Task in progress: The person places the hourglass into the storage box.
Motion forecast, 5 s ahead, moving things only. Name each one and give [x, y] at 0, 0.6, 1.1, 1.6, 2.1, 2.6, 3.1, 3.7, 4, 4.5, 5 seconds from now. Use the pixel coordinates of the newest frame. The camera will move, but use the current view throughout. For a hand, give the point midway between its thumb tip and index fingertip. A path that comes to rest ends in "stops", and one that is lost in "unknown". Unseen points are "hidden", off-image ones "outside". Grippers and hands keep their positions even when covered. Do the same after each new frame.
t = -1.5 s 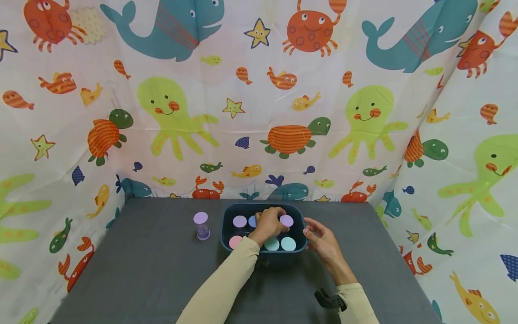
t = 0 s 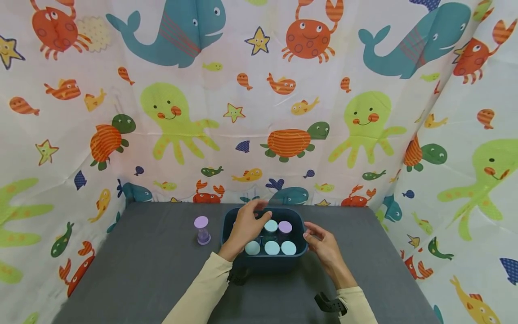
purple hourglass: [202, 230] [202, 230] [202, 230] [202, 230] [202, 230] [203, 230] [202, 230] [202, 224] [203, 221] [205, 218] [215, 215]
left hand: [272, 207] [239, 206] [214, 214] [202, 218] [202, 219] [204, 222] [204, 222] [204, 217] [204, 213] [205, 208] [216, 205]

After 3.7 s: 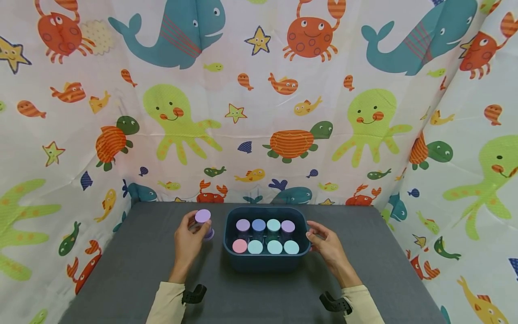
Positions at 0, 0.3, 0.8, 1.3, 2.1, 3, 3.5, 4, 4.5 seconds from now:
purple hourglass: [205, 224] [205, 221] [207, 218] [217, 215] [245, 216] [265, 224] [265, 227] [265, 231] [265, 234]
left hand: [207, 217] [207, 213] [208, 208] [218, 205] [247, 206] [270, 216] [270, 220] [269, 226] [269, 228]

